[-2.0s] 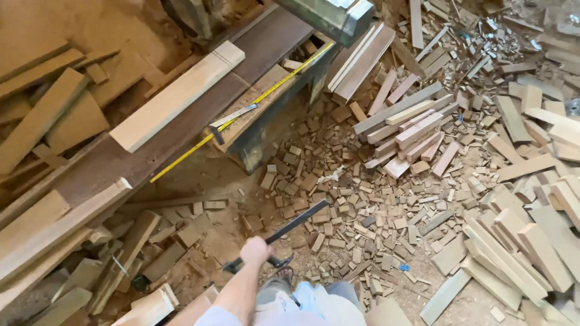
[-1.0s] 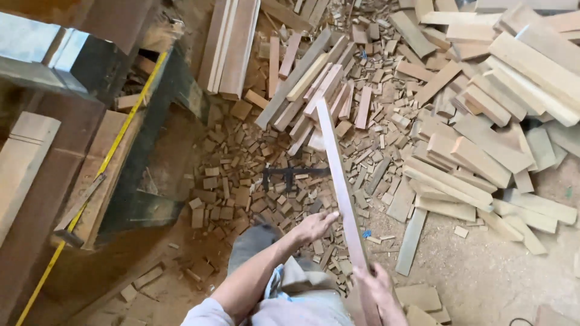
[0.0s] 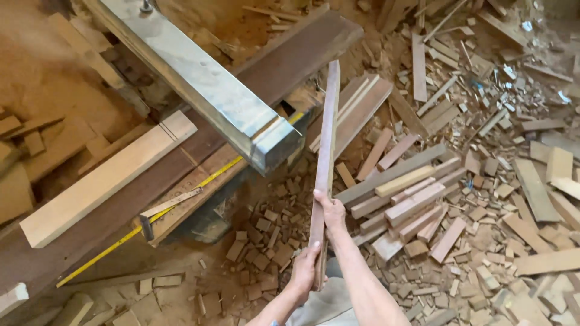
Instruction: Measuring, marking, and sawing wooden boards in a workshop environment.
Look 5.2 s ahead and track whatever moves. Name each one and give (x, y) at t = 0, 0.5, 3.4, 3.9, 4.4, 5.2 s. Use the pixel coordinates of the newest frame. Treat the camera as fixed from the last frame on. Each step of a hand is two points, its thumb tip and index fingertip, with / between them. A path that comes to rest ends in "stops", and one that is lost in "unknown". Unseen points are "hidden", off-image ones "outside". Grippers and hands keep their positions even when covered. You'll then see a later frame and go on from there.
dark pitted wooden board with pointed end: (324, 172) (291, 115) hidden hidden hidden hidden
left hand: (318, 242)/(323, 256) (306, 194)/(286, 203) outside outside outside outside
right hand: (316, 192)/(323, 205) (296, 158)/(286, 166) (172, 230)/(180, 229) outside outside outside

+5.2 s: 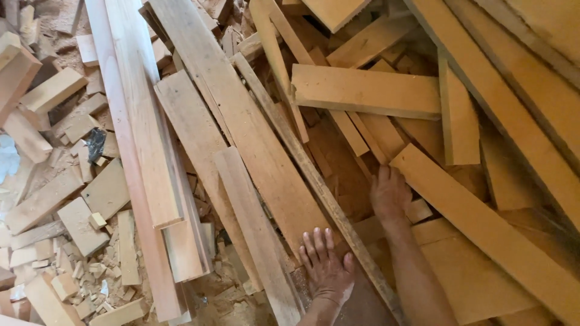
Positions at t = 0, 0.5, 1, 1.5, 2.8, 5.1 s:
thin orange-brown wooden strip: (370, 142) (371, 144) (394, 193) outside outside outside
left hand: (349, 254)/(327, 230) (350, 254)/(328, 230) (351, 255)/(329, 231) (348, 264)/(332, 236) outside outside
right hand: (375, 177)/(384, 172) (390, 176)/(394, 164) (402, 231)/(409, 221) outside outside outside

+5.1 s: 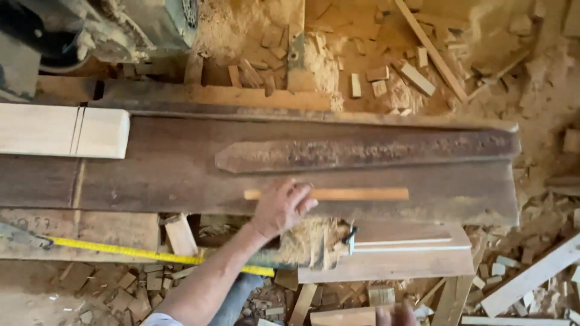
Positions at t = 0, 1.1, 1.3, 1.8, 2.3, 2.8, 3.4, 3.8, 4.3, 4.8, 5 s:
dark pitted wooden board with pointed end: (367, 151) (363, 177) (347, 174) (315, 160) (309, 157) (302, 164) (287, 152) (293, 156) (290, 154) stops
thin orange-brown wooden strip: (326, 194) (303, 135) (305, 131) (296, 129) stops
left hand: (315, 203)/(311, 187) (299, 136)/(297, 115) (304, 130)/(301, 111) (247, 138)/(230, 120) (227, 166)/(210, 148) (260, 149)/(245, 122) (189, 130)/(166, 118) (143, 143)/(104, 148) (143, 147)/(127, 150) (135, 144)/(106, 144) (134, 144)/(104, 146)
right hand: (378, 289)/(402, 281) (326, 168)/(349, 132) (309, 163)/(334, 129) (275, 158)/(300, 121) (304, 159)/(320, 121) (297, 168)/(307, 129) (298, 159)/(312, 125) (296, 161)/(310, 126) (285, 160)/(301, 125) (282, 161)/(296, 123) (294, 163)/(308, 123)

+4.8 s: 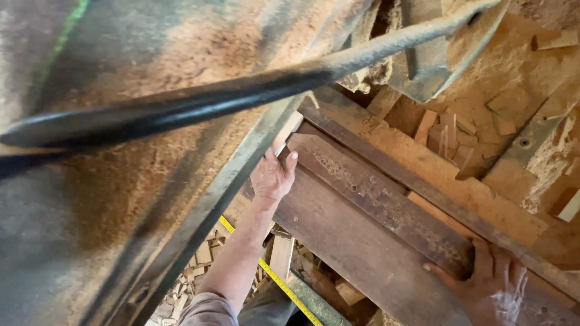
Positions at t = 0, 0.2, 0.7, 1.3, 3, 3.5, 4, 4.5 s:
dark pitted wooden board with pointed end: (421, 228) (420, 228) (421, 227) (426, 230) (439, 227) stops
left hand: (294, 153)/(269, 136) (292, 153)/(266, 136) (293, 153)/(271, 143) (297, 154)/(270, 134) (306, 199)/(287, 170) (301, 191)/(280, 186) (309, 204)/(285, 184) outside
right hand: (428, 263)/(478, 240) (440, 273)/(493, 247) (444, 275)/(496, 253) (445, 274)/(499, 253) outside unknown

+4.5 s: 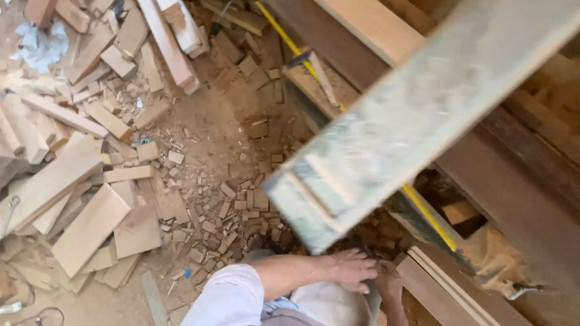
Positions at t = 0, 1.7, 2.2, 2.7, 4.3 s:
black metal bar clamp: hidden hidden (199, 189) (202, 232) outside

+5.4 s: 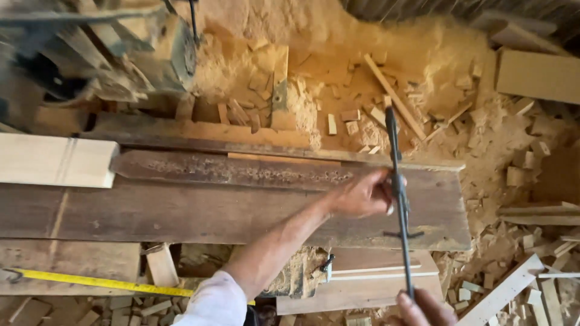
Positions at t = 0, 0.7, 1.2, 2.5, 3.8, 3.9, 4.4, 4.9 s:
black metal bar clamp: (401, 204) (362, 128) (359, 114) (358, 126) (354, 124) (354, 126) (356, 130) (363, 129)
left hand: (395, 206)/(403, 192) (351, 130)/(340, 131) (345, 130)/(338, 139) (350, 145)/(347, 138) (340, 147)/(337, 119) (340, 146)/(341, 135) (343, 151)/(344, 140) (340, 150)/(337, 136)
right hand: (399, 295)/(394, 296) (365, 126)/(365, 124) (389, 77)/(379, 95) (394, 81)/(383, 100) (370, 85)/(364, 103) (372, 87)/(365, 104) (367, 91)/(360, 108) (406, 106)/(398, 100)

